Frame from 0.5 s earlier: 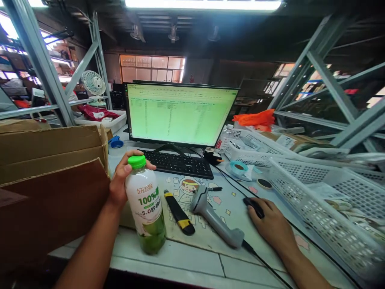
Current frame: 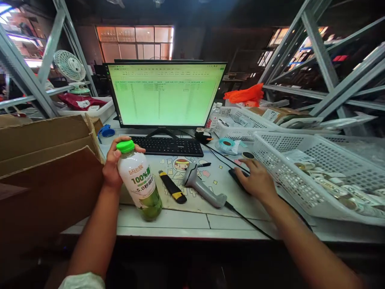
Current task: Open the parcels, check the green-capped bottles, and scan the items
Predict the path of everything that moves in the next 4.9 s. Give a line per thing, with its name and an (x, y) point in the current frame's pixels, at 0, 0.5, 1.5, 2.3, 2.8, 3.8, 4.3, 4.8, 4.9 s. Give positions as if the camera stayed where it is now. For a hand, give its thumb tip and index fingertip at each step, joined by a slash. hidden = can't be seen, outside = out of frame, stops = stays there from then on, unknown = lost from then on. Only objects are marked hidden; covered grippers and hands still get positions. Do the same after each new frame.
right hand: (234, 166)/(235, 159) (191, 155)/(191, 149) (191, 157)/(192, 149) (191, 151)/(195, 144) (186, 148)/(191, 141) (185, 154)/(190, 146) (184, 149)/(191, 144) (188, 148)/(193, 144) (191, 148)/(195, 143)

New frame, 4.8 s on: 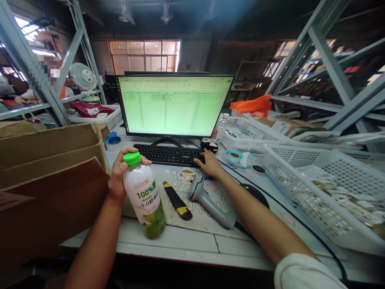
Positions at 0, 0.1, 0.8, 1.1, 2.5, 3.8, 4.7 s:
right hand: (194, 158)/(199, 154) (197, 159)/(201, 153) (246, 194)/(243, 183) (246, 194)/(243, 184) (246, 194)/(245, 183) (195, 161)/(199, 156) (188, 162)/(188, 156)

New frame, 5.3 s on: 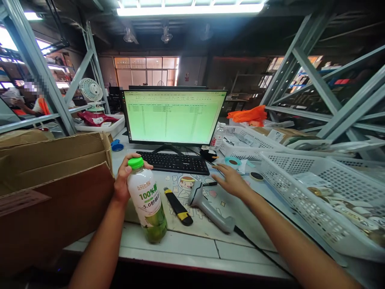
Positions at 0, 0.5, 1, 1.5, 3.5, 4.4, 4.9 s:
green-capped drink bottle: (147, 201) (145, 203) (141, 204) (144, 203) (108, 179) (71, 164) (72, 177)
left hand: (129, 167)/(137, 159) (131, 167)/(139, 157) (134, 171)/(142, 160) (134, 171)/(141, 160) (105, 211)/(134, 173) (55, 184)/(79, 162) (53, 199)/(81, 173)
right hand: (212, 175)/(211, 168) (242, 201)/(240, 191) stops

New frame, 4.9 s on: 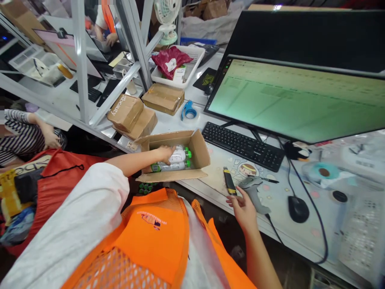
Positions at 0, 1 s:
left hand: (169, 167)/(174, 149) (317, 274)/(284, 239)

